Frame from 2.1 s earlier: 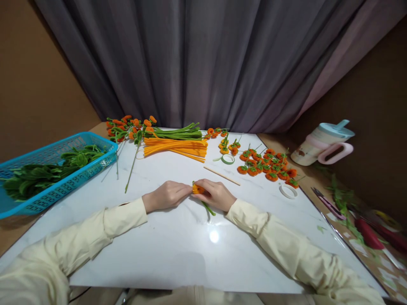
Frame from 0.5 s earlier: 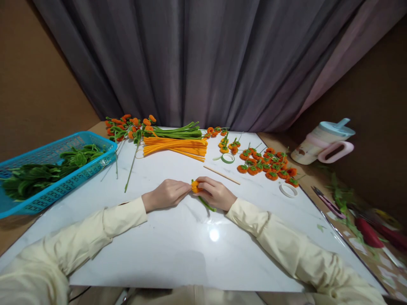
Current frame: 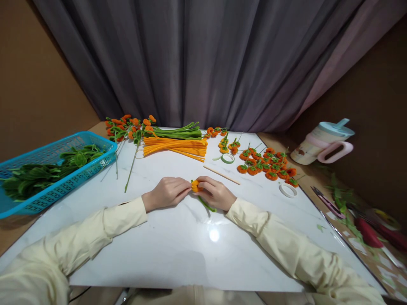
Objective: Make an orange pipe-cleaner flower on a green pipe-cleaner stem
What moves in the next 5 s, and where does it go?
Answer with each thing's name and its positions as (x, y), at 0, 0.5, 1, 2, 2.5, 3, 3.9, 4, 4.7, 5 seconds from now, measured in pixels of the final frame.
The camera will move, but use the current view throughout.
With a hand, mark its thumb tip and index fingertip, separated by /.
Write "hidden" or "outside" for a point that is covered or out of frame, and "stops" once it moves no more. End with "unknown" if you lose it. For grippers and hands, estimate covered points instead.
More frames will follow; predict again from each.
left hand: (189, 190)/(192, 189) (189, 192)/(192, 191) (189, 192)/(194, 191) (189, 190)/(194, 184) (189, 190)/(192, 187) (190, 192)/(191, 192) (190, 191)/(195, 180) stops
right hand: (197, 193)/(196, 189) (197, 193)/(196, 189) (197, 193)/(196, 190) (197, 192)/(196, 189) (197, 191)/(196, 188) (197, 192)/(197, 192) (196, 193)/(197, 182) stops

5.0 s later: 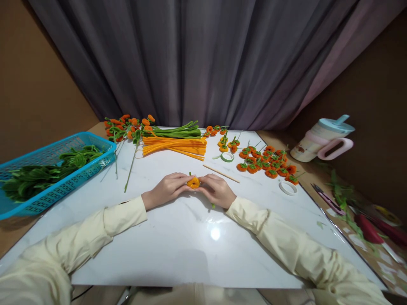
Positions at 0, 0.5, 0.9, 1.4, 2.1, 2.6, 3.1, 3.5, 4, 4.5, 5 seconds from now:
left hand: (190, 187)/(196, 177) (191, 178)/(192, 173) (192, 177)/(192, 176) (193, 183)/(193, 181) stops

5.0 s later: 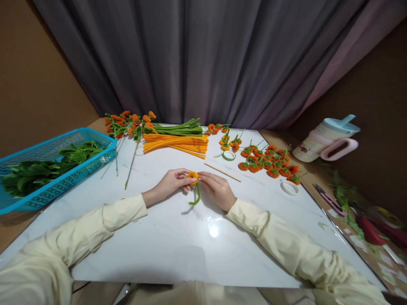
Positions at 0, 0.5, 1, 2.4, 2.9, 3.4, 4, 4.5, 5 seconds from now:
left hand: (197, 180)/(196, 177) (198, 182)/(196, 179) (188, 176)/(189, 173) (187, 180)/(191, 177) (187, 180)/(191, 179) (188, 187)/(192, 186) (192, 191)/(197, 174) (190, 187)/(194, 182) (191, 172)/(192, 176)

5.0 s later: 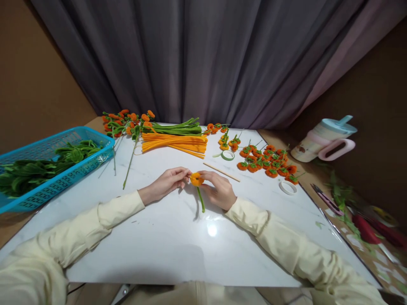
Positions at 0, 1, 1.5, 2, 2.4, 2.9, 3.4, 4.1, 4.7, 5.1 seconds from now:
left hand: (189, 172)/(191, 175) (192, 177)/(195, 168) (191, 178)/(194, 175) (190, 177)/(191, 177) (193, 176)/(192, 180) (196, 182)/(194, 184) (197, 182)/(194, 186) (195, 175)/(195, 183) (196, 178)/(193, 181) (193, 176)/(194, 179)

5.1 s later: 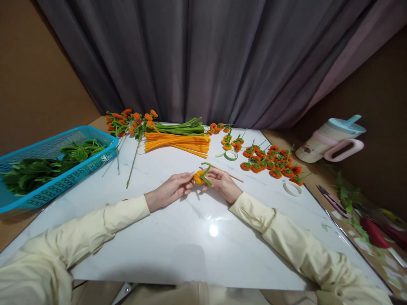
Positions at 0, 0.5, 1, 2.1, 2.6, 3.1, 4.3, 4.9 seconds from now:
orange pipe-cleaner flower with green stem: (199, 178) (200, 179) (200, 181) (199, 188) (198, 184) (200, 185) (200, 182) (202, 179)
left hand: (197, 176)/(197, 179) (196, 175)/(196, 178) (189, 180)/(195, 179) (187, 186)/(194, 189) (188, 183)/(193, 185) (191, 183)/(194, 186) (191, 185)/(195, 185) (195, 176)/(197, 176)
right hand: (205, 178)/(202, 173) (205, 179)/(203, 176) (204, 180)/(201, 178) (203, 187)/(199, 183) (195, 191)/(192, 182) (195, 190)/(193, 185) (197, 190)/(194, 184) (200, 184)/(198, 175)

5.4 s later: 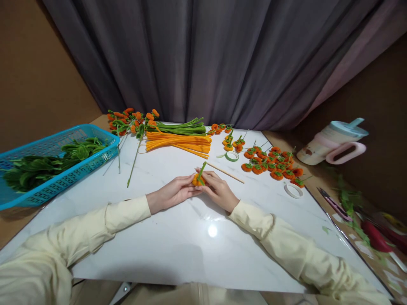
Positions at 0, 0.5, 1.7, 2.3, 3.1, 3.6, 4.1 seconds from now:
orange pipe-cleaner flower with green stem: (198, 180) (194, 182) (195, 188) (194, 188) (193, 185) (198, 192) (198, 194)
left hand: (196, 176)/(203, 176) (195, 171)/(201, 179) (201, 177)/(199, 191) (199, 175)/(199, 191) (199, 177)/(201, 186) (199, 184)/(202, 188) (201, 190)/(202, 187)
right hand: (200, 186)/(195, 170) (212, 181)/(209, 175) (202, 182)/(202, 183) (199, 187)/(198, 185) (202, 185)/(199, 184) (205, 189)/(203, 189) (205, 192)/(201, 196)

